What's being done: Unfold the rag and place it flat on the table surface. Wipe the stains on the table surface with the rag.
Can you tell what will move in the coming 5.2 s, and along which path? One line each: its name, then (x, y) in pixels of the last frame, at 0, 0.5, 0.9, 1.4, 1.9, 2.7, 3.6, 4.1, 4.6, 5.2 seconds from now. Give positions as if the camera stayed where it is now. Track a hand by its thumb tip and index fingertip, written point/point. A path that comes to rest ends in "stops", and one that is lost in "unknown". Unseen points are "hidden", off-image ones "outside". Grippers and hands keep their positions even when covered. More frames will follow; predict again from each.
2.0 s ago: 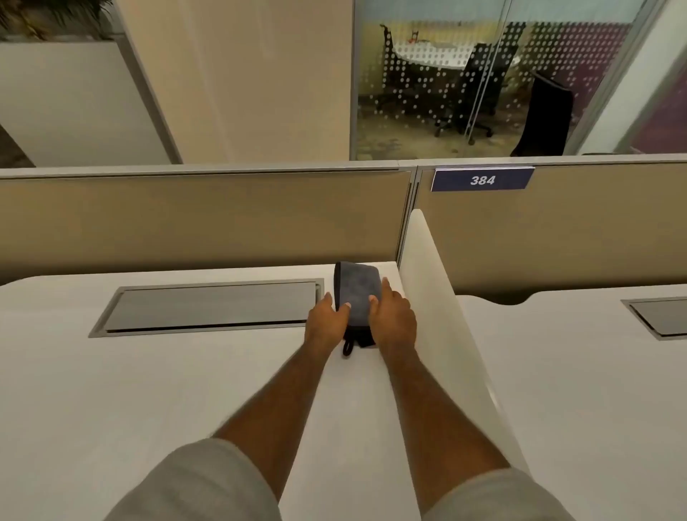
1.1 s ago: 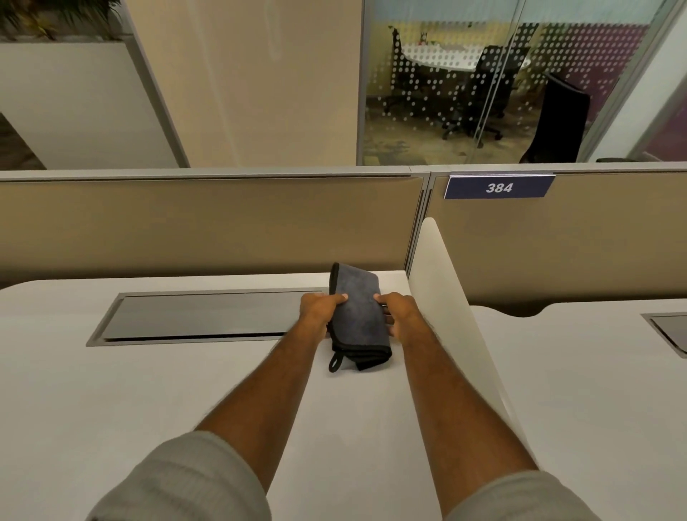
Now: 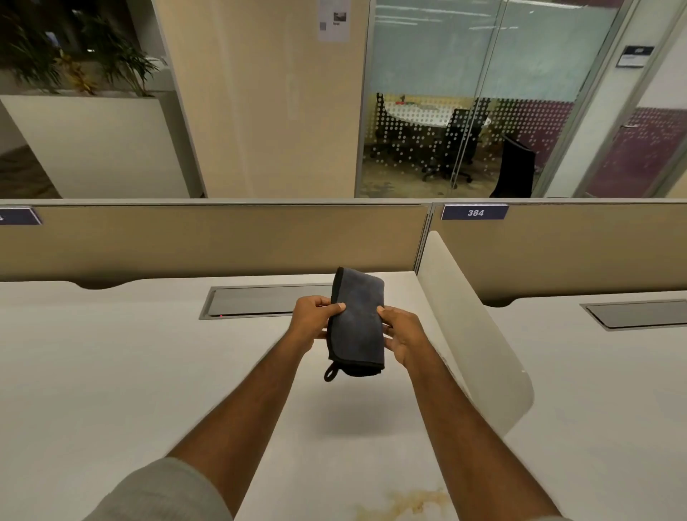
dark gray rag with black trim and green underside: (356, 321) (343, 335) (346, 360) (341, 390) (388, 435) outside outside outside outside outside
left hand: (342, 304)/(339, 308) (346, 305)/(340, 312) (370, 308)/(361, 313) (313, 341)/(306, 348) (338, 396)/(332, 396) (380, 508)/(367, 498) outside/(267, 474) outside/(265, 479) outside/(265, 477) (274, 520)/(262, 480)
right hand: (379, 310)/(376, 311) (368, 340)/(362, 335) (378, 365)/(360, 361) (396, 408)/(392, 391) (449, 438)/(452, 419) (493, 498)/(483, 478) (397, 519)/(404, 465) (398, 516)/(403, 466) (398, 517)/(408, 465) outside/(398, 475)

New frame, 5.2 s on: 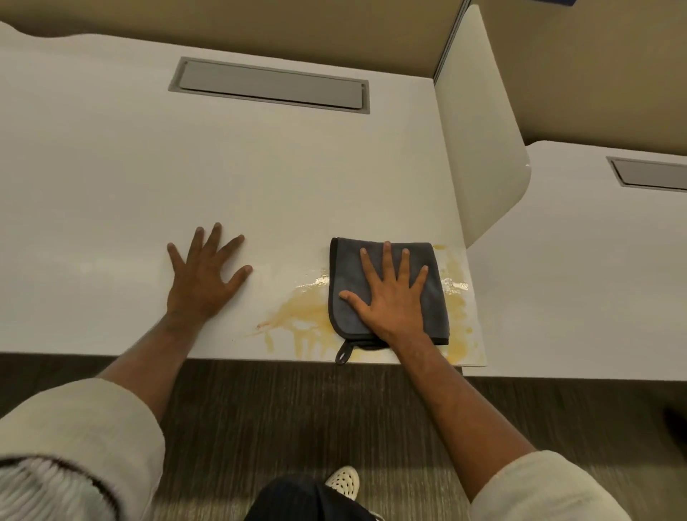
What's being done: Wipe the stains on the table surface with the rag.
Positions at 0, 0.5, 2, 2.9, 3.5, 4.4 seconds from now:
dark gray rag with black trim and green underside: (386, 292) (392, 288) (342, 316) (320, 307) (286, 316) (276, 312)
left hand: (246, 265)/(236, 238) (247, 266)/(238, 236) (242, 262)/(236, 235) (224, 259)/(235, 232) (231, 261)/(233, 235) (180, 263)/(177, 240)
right hand: (346, 289)/(367, 249) (361, 284)/(360, 254) (303, 327)/(301, 287) (285, 329)/(275, 290) (236, 324)/(255, 277) (226, 318)/(239, 275)

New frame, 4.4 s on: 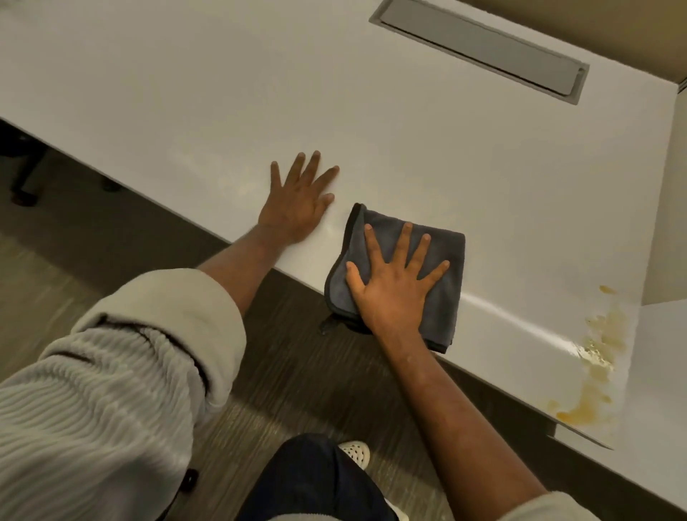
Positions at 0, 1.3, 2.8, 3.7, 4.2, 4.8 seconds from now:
dark gray rag with black trim and green underside: (398, 278) (428, 275) (558, 327) (586, 339) (515, 283) (571, 333)
left hand: (328, 193)/(330, 169) (320, 189)/(324, 162) (462, 255)/(454, 210) (464, 256)/(455, 213) stops
right hand: (351, 262)/(377, 226) (387, 263)/(404, 227) (518, 299)/(546, 267) (546, 313)/(566, 280) (478, 260)/(494, 228) (533, 304)/(551, 273)

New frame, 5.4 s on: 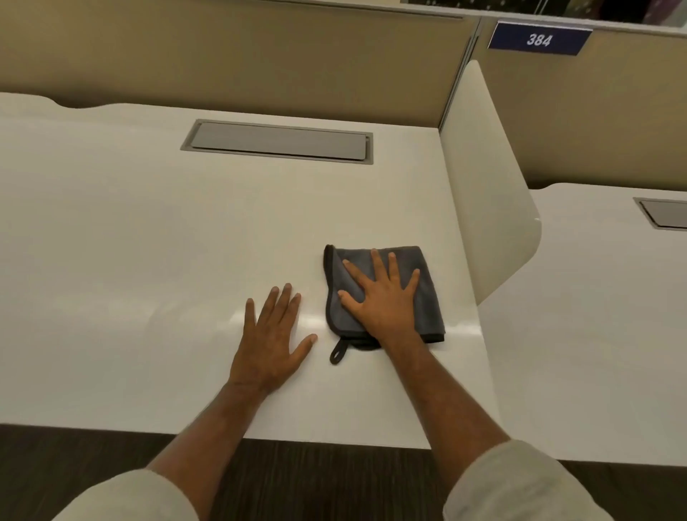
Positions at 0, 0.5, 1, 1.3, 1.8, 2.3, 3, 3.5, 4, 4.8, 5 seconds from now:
dark gray rag with black trim and green underside: (382, 295) (422, 375) (378, 294) (404, 293) (446, 358) (459, 430) (415, 340) (400, 399) (432, 362) (413, 285) (413, 283)
right hand: (341, 293)/(350, 260) (374, 363)/(392, 320) (335, 288)/(351, 252) (363, 286)/(376, 252) (402, 349)/(414, 310) (412, 422)/(427, 374) (373, 329)/(389, 294) (353, 400)/(364, 352) (392, 353)/(400, 315) (375, 271)/(394, 245) (375, 272)/(393, 245)

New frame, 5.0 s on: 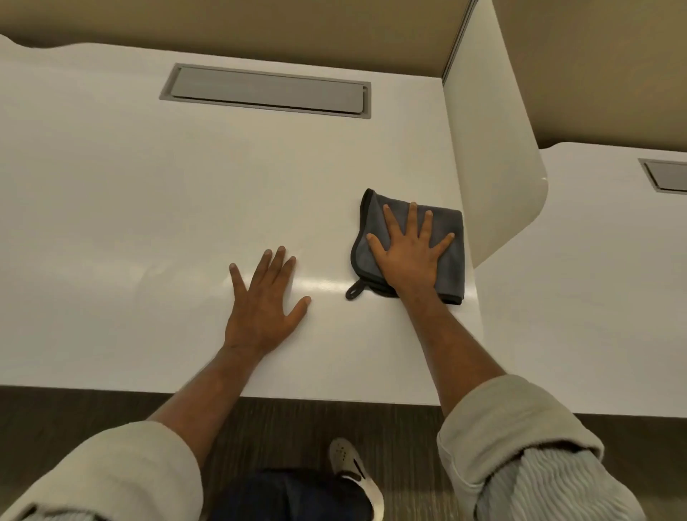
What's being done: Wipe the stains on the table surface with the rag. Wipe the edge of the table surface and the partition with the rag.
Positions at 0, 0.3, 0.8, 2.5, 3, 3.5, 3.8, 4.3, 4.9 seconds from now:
dark gray rag with black trim and green underside: (410, 247) (409, 246) (394, 281) hidden hidden (504, 352) (490, 323) (473, 306) (469, 308)
right hand: (371, 235)/(391, 207) (366, 235)/(395, 205) (358, 276)/(366, 243) unknown

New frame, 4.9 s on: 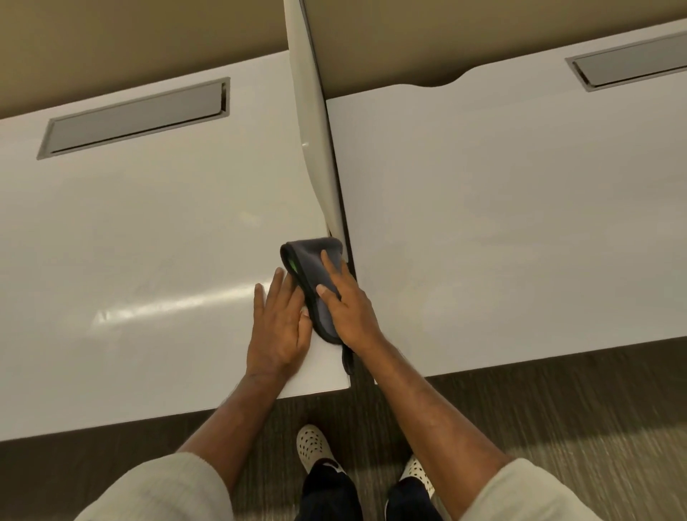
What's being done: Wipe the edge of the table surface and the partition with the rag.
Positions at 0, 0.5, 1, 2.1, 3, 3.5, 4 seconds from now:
dark gray rag with black trim and green underside: (319, 291) (325, 296) (325, 283) (342, 360) (339, 322) (344, 380) (346, 424)
left hand: (303, 307)/(306, 274) (300, 311)/(303, 272) (299, 314)/(302, 276) (299, 312)/(304, 274) (303, 313)/(304, 274) (304, 312)/(304, 277) (269, 337)/(291, 294)
right hand: (320, 283)/(327, 250) (318, 287)/(340, 255) (320, 277)/(337, 251) (337, 351)/(339, 326) (333, 310)/(340, 289) (341, 367)/(339, 353) (350, 410)/(352, 393)

